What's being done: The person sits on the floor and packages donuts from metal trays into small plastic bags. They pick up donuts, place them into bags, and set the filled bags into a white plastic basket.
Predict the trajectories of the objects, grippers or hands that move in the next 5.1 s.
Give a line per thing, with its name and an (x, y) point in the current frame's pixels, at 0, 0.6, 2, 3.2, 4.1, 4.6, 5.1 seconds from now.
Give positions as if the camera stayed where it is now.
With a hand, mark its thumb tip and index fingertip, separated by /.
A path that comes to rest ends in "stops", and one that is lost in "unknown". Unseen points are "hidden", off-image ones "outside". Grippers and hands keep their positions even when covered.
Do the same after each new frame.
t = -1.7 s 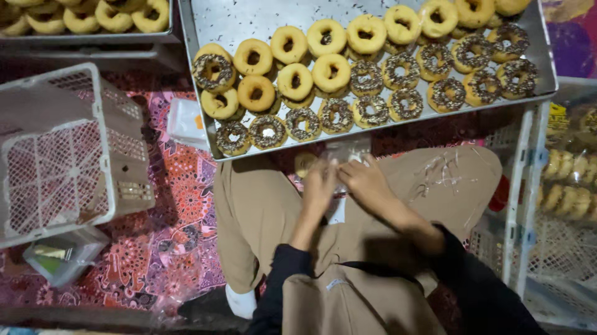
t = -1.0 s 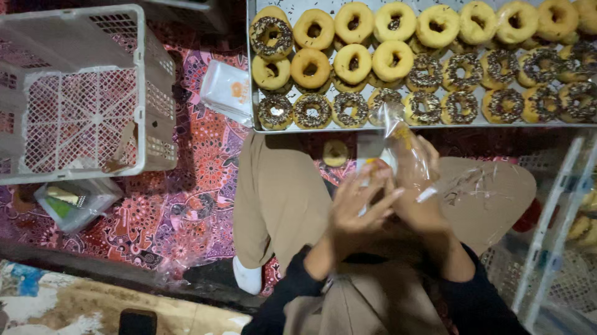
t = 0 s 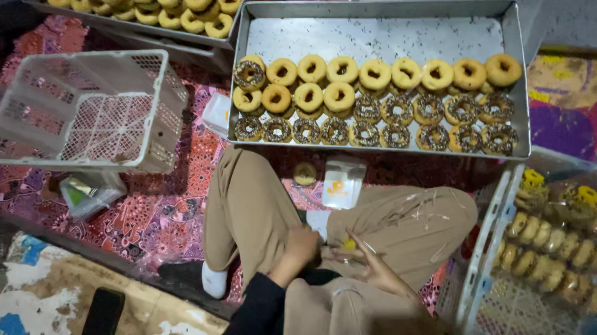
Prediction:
chocolate sprinkle donut: (248, 73) (248, 73) (323, 245) (302, 173) (311, 172) stops
chocolate sprinkle donut: (340, 96) (340, 96) (340, 96) (340, 96) (340, 96) (340, 129) (332, 201)
clear plastic bag with yellow logo: (347, 249) (249, 168) (326, 242) (302, 175) (311, 172) stops
clear plastic bag with yellow logo: hidden hidden hidden (342, 186) (287, 164) (274, 163) (296, 175)
clear plastic bag with yellow logo: hidden hidden hidden hidden (344, 121) (379, 75) (379, 75)
left hand: (316, 244)/(314, 237) (220, 153)/(231, 151) (307, 224)/(301, 214) (288, 174)/(283, 178) (277, 150)/(280, 146) (257, 156)/(268, 149) (285, 170)/(287, 161)
right hand: (352, 278)/(350, 234) (262, 196)/(255, 166) (326, 226)/(318, 210) (337, 176)/(343, 177) (318, 163)/(314, 160) (329, 151)/(345, 114) (326, 216)/(345, 188)

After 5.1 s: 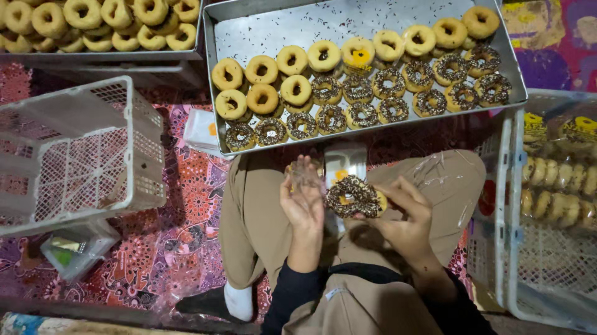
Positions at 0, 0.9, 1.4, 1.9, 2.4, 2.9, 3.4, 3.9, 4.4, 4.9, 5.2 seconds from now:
bagged donut: hidden hidden hidden hidden hidden hidden hidden hidden (392, 201) (500, 231) hidden
chocolate sprinkle donut: (311, 171) (311, 171) (311, 171) (311, 171) (311, 171) (311, 171) (311, 171) (350, 178) (401, 188) hidden hidden
chocolate sprinkle donut: (354, 198) (351, 250) (359, 218) (303, 193) (271, 198) (302, 203) (285, 190) (326, 171) (403, 178) hidden hidden
clear plastic bag with yellow logo: (311, 171) (311, 171) (311, 171) (311, 171) (311, 171) (311, 171) (311, 171) (350, 178) (401, 188) hidden hidden
clear plastic bag with yellow logo: (303, 179) (349, 244) (356, 221) (303, 190) (275, 199) (303, 199) (287, 192) (326, 171) (402, 178) hidden hidden
left hand: (291, 176)/(290, 166) (330, 203)/(332, 193) (351, 246)/(345, 232) (286, 171)/(284, 174) (264, 202)/(262, 204) (283, 184)/(281, 187) (273, 195)/(273, 203) (314, 168)/(307, 176) (364, 195)/(353, 172) (342, 200)/(351, 195) (328, 202)/(339, 199)
right hand: (352, 214)/(366, 182) (359, 228)/(344, 207) (362, 254)/(355, 240) (325, 179)/(318, 165) (350, 221)/(355, 222) (312, 188)/(312, 181) (345, 211)/(349, 211) (320, 175)/(326, 175) (398, 206)/(402, 177) (495, 236)/(527, 229) (522, 214)/(536, 209)

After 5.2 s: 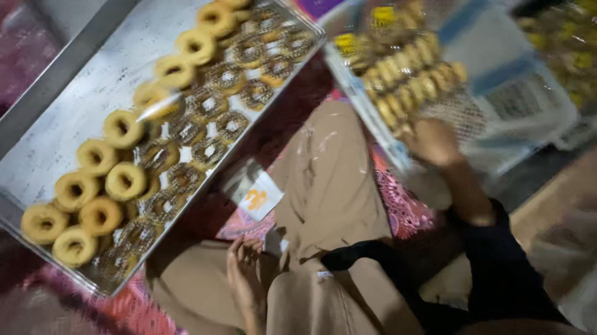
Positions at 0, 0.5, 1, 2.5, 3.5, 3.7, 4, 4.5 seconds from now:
chocolate sprinkle donut: (125, 181) (125, 181) (125, 181) (125, 181) (122, 231) (163, 300) (152, 297) (173, 293)
clear plastic bag with yellow logo: (157, 102) (157, 95) (205, 238) (229, 262) (120, 309) (150, 284) (154, 287) (155, 290)
left hand: (231, 253)/(244, 237) (218, 281)/(226, 267) (174, 276)/(171, 246) (220, 270)/(225, 252) (97, 331)/(104, 307) (126, 304)/(129, 282) (127, 307)/(130, 285) (135, 299)/(137, 278)
right hand: (394, 130)/(401, 115) (186, 105)/(163, 106) (225, 229)/(223, 216) (249, 275)/(233, 260) (134, 243)/(123, 203) (197, 298)/(174, 267) (193, 290)/(169, 266) (210, 284)/(193, 258)

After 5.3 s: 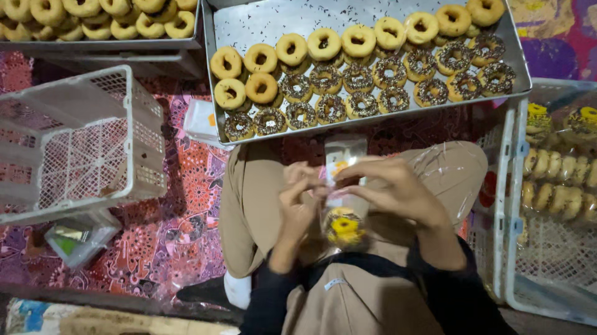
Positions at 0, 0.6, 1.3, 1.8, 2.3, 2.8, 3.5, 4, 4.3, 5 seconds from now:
chocolate sprinkle donut: (344, 228) (302, 216) (301, 167) (303, 154) stops
darker chocolate sprinkle donut: (261, 88) (261, 88) (261, 88) (261, 88) (261, 88) (261, 88) (297, 177) (324, 170) (352, 212) (304, 200)
clear plastic bag with yellow logo: (343, 221) (303, 208) (301, 168) (303, 154) stops
clear plastic bag with yellow logo: hidden hidden (343, 170) (340, 154) (414, 128) (262, 174) (255, 169) (296, 185) (348, 213) (307, 191)
left hand: (318, 187)/(326, 184) (294, 187)/(293, 177) (290, 165)/(285, 171) (343, 161)/(343, 157) (344, 157)/(342, 157) (225, 169)/(235, 162) (231, 167)/(239, 153) (298, 178)/(284, 161) (342, 212)/(331, 203) (285, 164)/(284, 167)
right hand: (346, 199)/(339, 182) (390, 172)/(389, 160) (332, 164)/(335, 160) (350, 175)/(344, 169) (400, 141)/(400, 116) (286, 165)/(283, 147) (307, 191)/(310, 160) (335, 190)/(332, 176) (370, 200)/(363, 188) (329, 189)/(322, 168)

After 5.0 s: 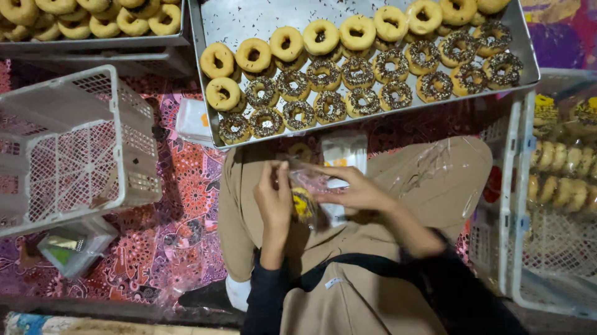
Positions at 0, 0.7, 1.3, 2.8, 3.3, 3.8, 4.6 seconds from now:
darker chocolate sprinkle donut: (302, 205) (310, 159) hidden hidden hidden (309, 162) (309, 162)
chocolate sprinkle donut: (223, 93) (223, 93) (223, 93) (321, 176) (296, 174) (357, 251) (312, 220)
clear plastic bag with yellow logo: (305, 195) (310, 160) hidden hidden hidden (309, 162) (309, 162)
clear plastic bag with yellow logo: hidden (341, 167) (347, 149) (279, 172) (293, 172) (357, 244) (314, 214)
left hand: (281, 168)/(280, 171) (298, 162)/(295, 161) (330, 186)/(324, 164) (260, 173)/(265, 155) (284, 168)/(274, 141) (341, 212)/(341, 206) (272, 196)/(270, 187)
right hand: (327, 192)/(320, 170) (332, 154)/(333, 149) (316, 195)/(313, 159) (333, 198)/(341, 164) (319, 202)/(320, 179) (367, 216)/(360, 191) (340, 197)/(333, 170)

